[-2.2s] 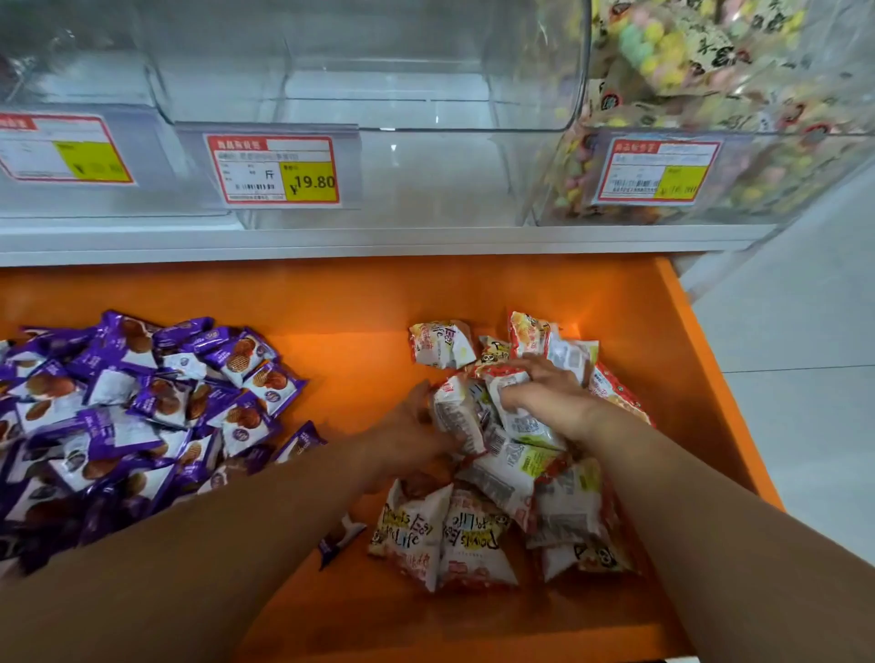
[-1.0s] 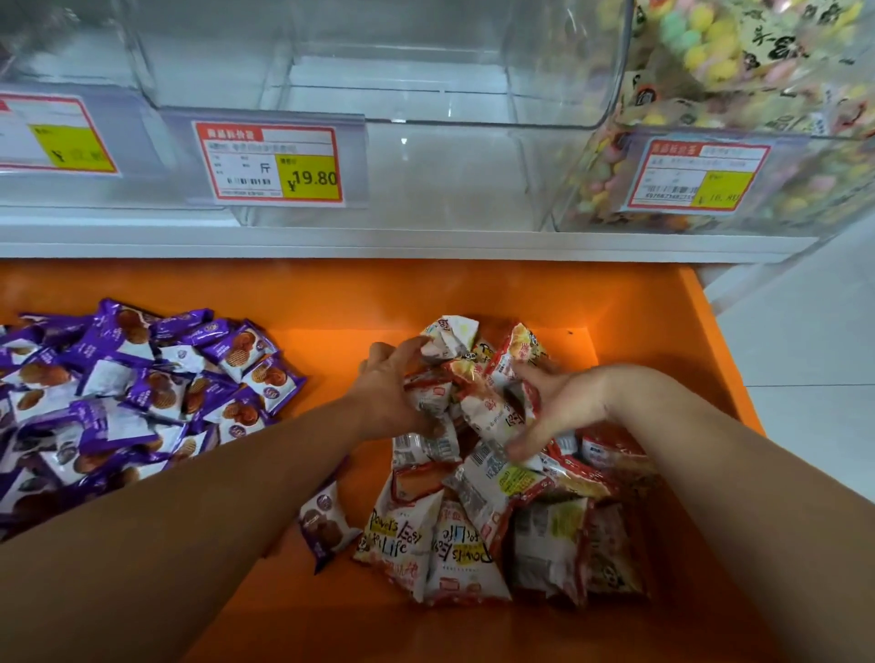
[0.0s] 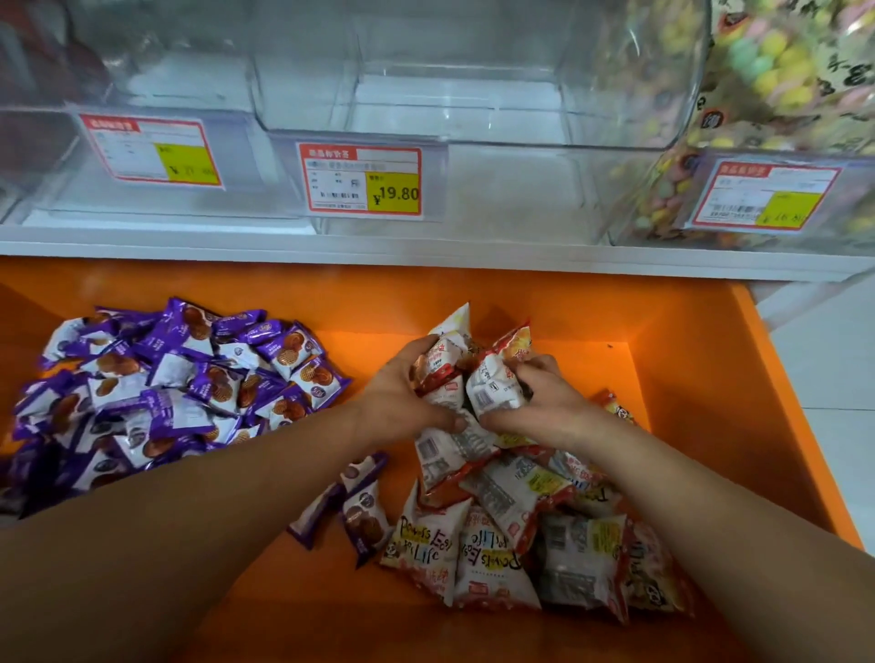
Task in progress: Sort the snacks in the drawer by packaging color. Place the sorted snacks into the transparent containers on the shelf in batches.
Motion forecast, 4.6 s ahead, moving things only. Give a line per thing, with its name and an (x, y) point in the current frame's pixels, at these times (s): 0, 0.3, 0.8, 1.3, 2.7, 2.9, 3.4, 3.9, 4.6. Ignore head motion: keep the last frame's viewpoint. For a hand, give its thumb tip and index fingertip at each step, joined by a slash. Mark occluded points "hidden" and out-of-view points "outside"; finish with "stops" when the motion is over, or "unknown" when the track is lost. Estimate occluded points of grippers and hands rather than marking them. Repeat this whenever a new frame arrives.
bunch of white-and-red snack packets: (472, 390) (441, 378) (457, 377) outside (441, 100) stops
bunch of white-and-red snack packets: (499, 540) (499, 540) (499, 540) (499, 540) (499, 540) (506, 516) (520, 479) (541, 452) (516, 438)
single white-and-red snack packet: (581, 561) (581, 561) (581, 561) (581, 561) (581, 561) (581, 561) (566, 509) (567, 488) (531, 464)
left hand: (464, 426)/(440, 340) (427, 424)/(397, 320) (397, 561)/(366, 269) outside (500, 426)/(496, 387) (469, 513)/(496, 428) (460, 525)/(498, 424) (502, 524)/(521, 407) (462, 473)/(461, 390)
right hand: (479, 420)/(492, 372) (448, 412)/(471, 367) (467, 528)/(500, 377) unknown

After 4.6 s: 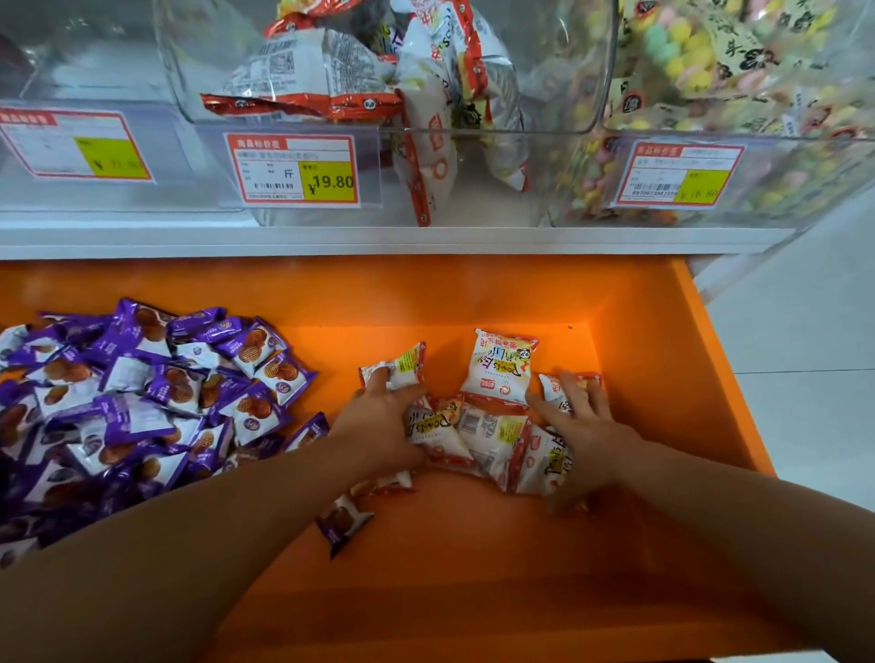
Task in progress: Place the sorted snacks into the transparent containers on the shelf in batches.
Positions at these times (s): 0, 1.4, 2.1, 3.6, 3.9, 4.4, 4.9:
bunch of white-and-red snack packets: (479, 417) (454, 402) (449, 407) outside (393, 10) (387, 39) (387, 39)
single white-and-red snack packet: (492, 440) (472, 462) (472, 462) (472, 462) (472, 462) (472, 462) (481, 464)
left hand: (428, 454)/(425, 375) (417, 455)/(428, 380) (392, 455)/(397, 368) outside (277, 57)/outside (406, 352)/(425, 317) (408, 407)/(416, 373)
right hand: (545, 506)/(529, 386) (505, 442)/(475, 360) (489, 464)/(483, 370) outside (405, 31)/outside (426, 405)/(454, 370) (463, 489)/(449, 434)

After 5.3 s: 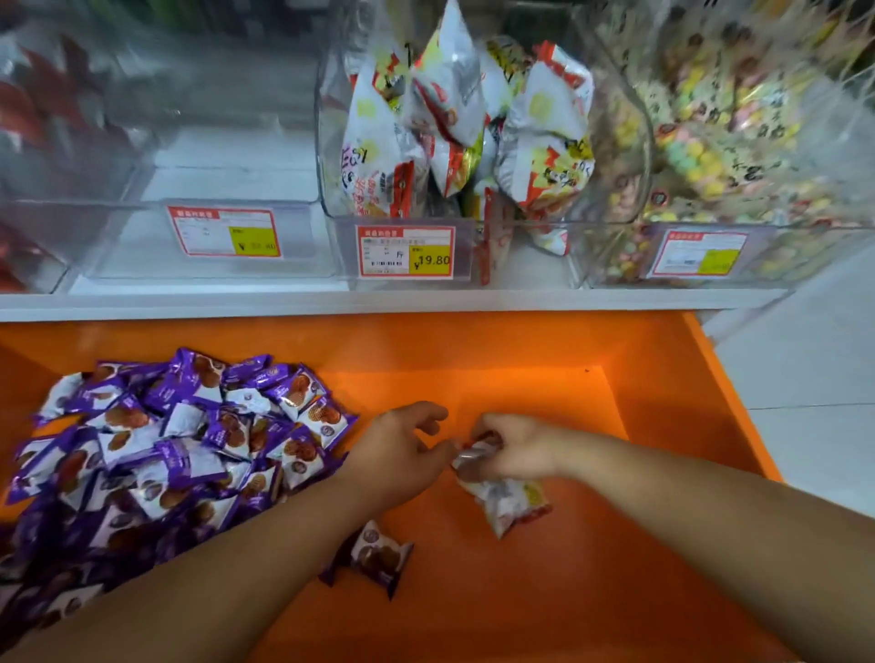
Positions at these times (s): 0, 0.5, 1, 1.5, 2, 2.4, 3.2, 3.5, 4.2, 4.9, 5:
single white-and-red snack packet: (502, 489) (596, 285) (506, 79) (519, 162) (561, 154) stops
bunch of purple snack packets: (246, 421) (246, 421) (246, 421) (246, 421) (246, 421) (193, 438) (219, 463) (248, 446) (255, 449) (246, 445) (245, 445)
left hand: (456, 436)/(449, 407) (499, 203)/(507, 173) (374, 125)/(382, 25) (356, 209)/(358, 142) (204, 417)/(215, 375) (182, 506)/(139, 416) (149, 532)/(172, 465) (240, 478)/(203, 408) (183, 430)/(153, 397) (237, 476)/(187, 419) (233, 482)/(197, 422)
right hand: (453, 474)/(470, 446) (576, 224)/(592, 143) (497, 111)/(531, 34) (511, 158)/(541, 129) (261, 471)/(292, 467) (232, 546)/(228, 447) (277, 476)/(302, 424) (290, 446)/(324, 418) (335, 409)/(382, 390) (242, 488)/(303, 409) (246, 485)/(295, 411)

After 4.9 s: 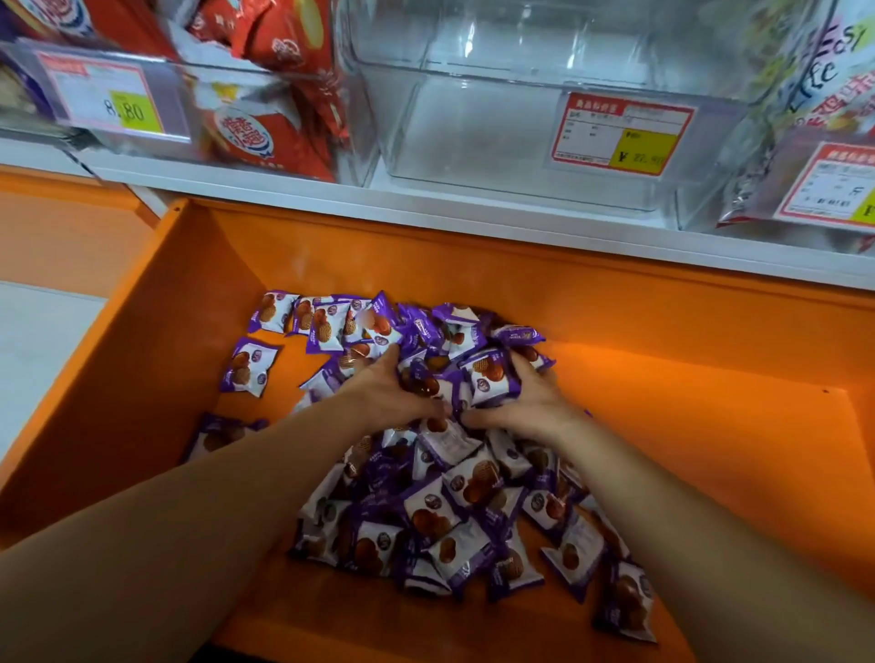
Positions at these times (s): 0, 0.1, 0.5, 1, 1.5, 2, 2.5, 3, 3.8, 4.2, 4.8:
bunch of purple snack packets: (454, 376) (455, 375) (438, 379) (455, 374) (471, 392) (497, 370) (531, 291) outside (520, 106) stops
bunch of purple snack packets: hidden hidden hidden hidden hidden (353, 350) (353, 350) (353, 350) (353, 350) (353, 350) (311, 315)
left hand: (454, 406)/(395, 338) (455, 411)/(405, 342) (393, 397)/(316, 350) (452, 425)/(415, 337) (474, 462)/(452, 343) (500, 432)/(489, 331) (542, 407)/(558, 249) outside (442, 238)/(471, 187) (372, 333)/(361, 299) (294, 401)/(281, 341)
right hand: (460, 419)/(503, 351) (464, 416)/(498, 352) (479, 371)/(533, 348) (461, 400)/(500, 332) (469, 455)/(479, 339) (511, 430)/(491, 346) (575, 440)/(548, 249) outside (464, 267)/(457, 196) (387, 356)/(394, 325) (358, 379)/(332, 326)

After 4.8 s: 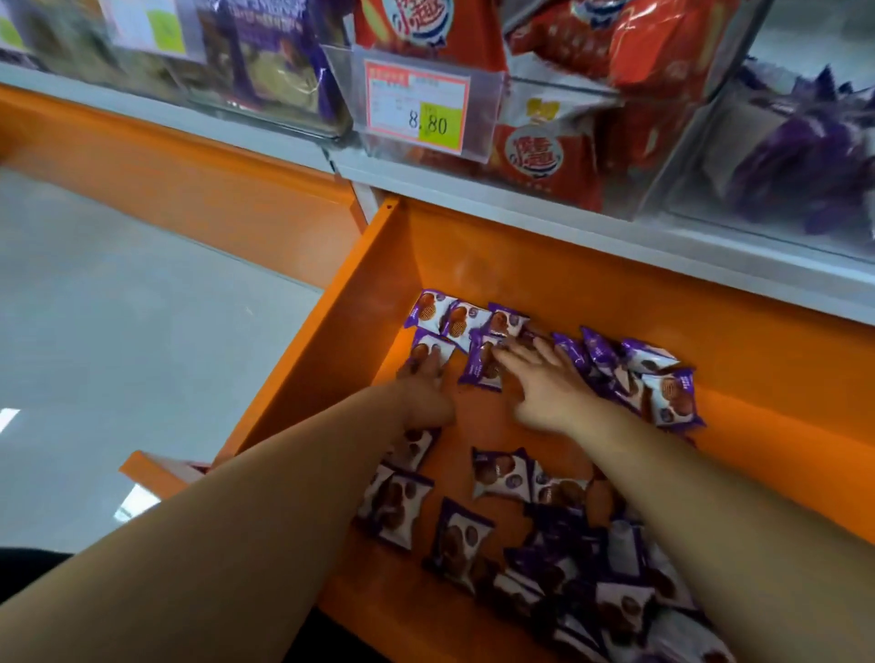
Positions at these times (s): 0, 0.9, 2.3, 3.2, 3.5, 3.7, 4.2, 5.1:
bunch of purple snack packets: (526, 349) (573, 409) (584, 390) (670, 427) (671, 430) (669, 439) (658, 449) (760, 430)
left hand: (450, 415)/(439, 348) (493, 463)/(510, 457) (509, 404)/(523, 346) (609, 477)/(607, 354) (626, 515)/(658, 382) (639, 524)/(664, 397) (610, 513)/(662, 407) (764, 511)/(799, 426)
right hand: (513, 404)/(492, 343) (538, 478)/(537, 455) (579, 421)/(602, 374) (701, 494)/(744, 402) (685, 522)/(704, 395) (678, 517)/(679, 408) (683, 552)/(661, 399) (789, 533)/(807, 421)

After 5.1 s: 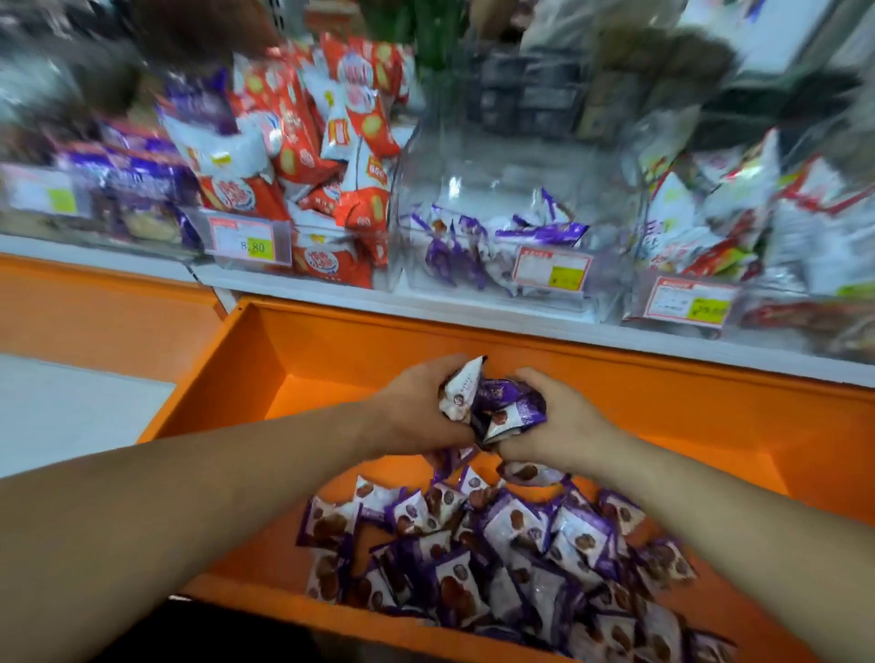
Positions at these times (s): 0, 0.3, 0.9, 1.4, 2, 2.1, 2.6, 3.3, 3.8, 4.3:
bunch of purple snack packets: (489, 403) (507, 320) (523, 167) (517, 212) stops
bunch of purple snack packets: (479, 526) (479, 526) (479, 526) (479, 526) (482, 499) (473, 504) (481, 494) (469, 494) (479, 456) (484, 403)
left hand: (473, 436)/(483, 386) (494, 359)/(503, 289) (519, 190)/(486, 93) (466, 256)/(481, 225) (448, 536)/(443, 434) (431, 554)/(418, 445) (450, 532)/(463, 448) (460, 548)/(458, 451) (474, 507)/(471, 428) (478, 462)/(481, 389)
right hand: (499, 452)/(500, 388) (526, 387)/(522, 302) (534, 197)/(538, 133) (531, 252)/(528, 237) (519, 583)/(518, 464) (519, 595)/(518, 474) (497, 542)/(486, 461) (470, 545)/(464, 447) (469, 503)/(479, 435) (479, 395)/(475, 385)

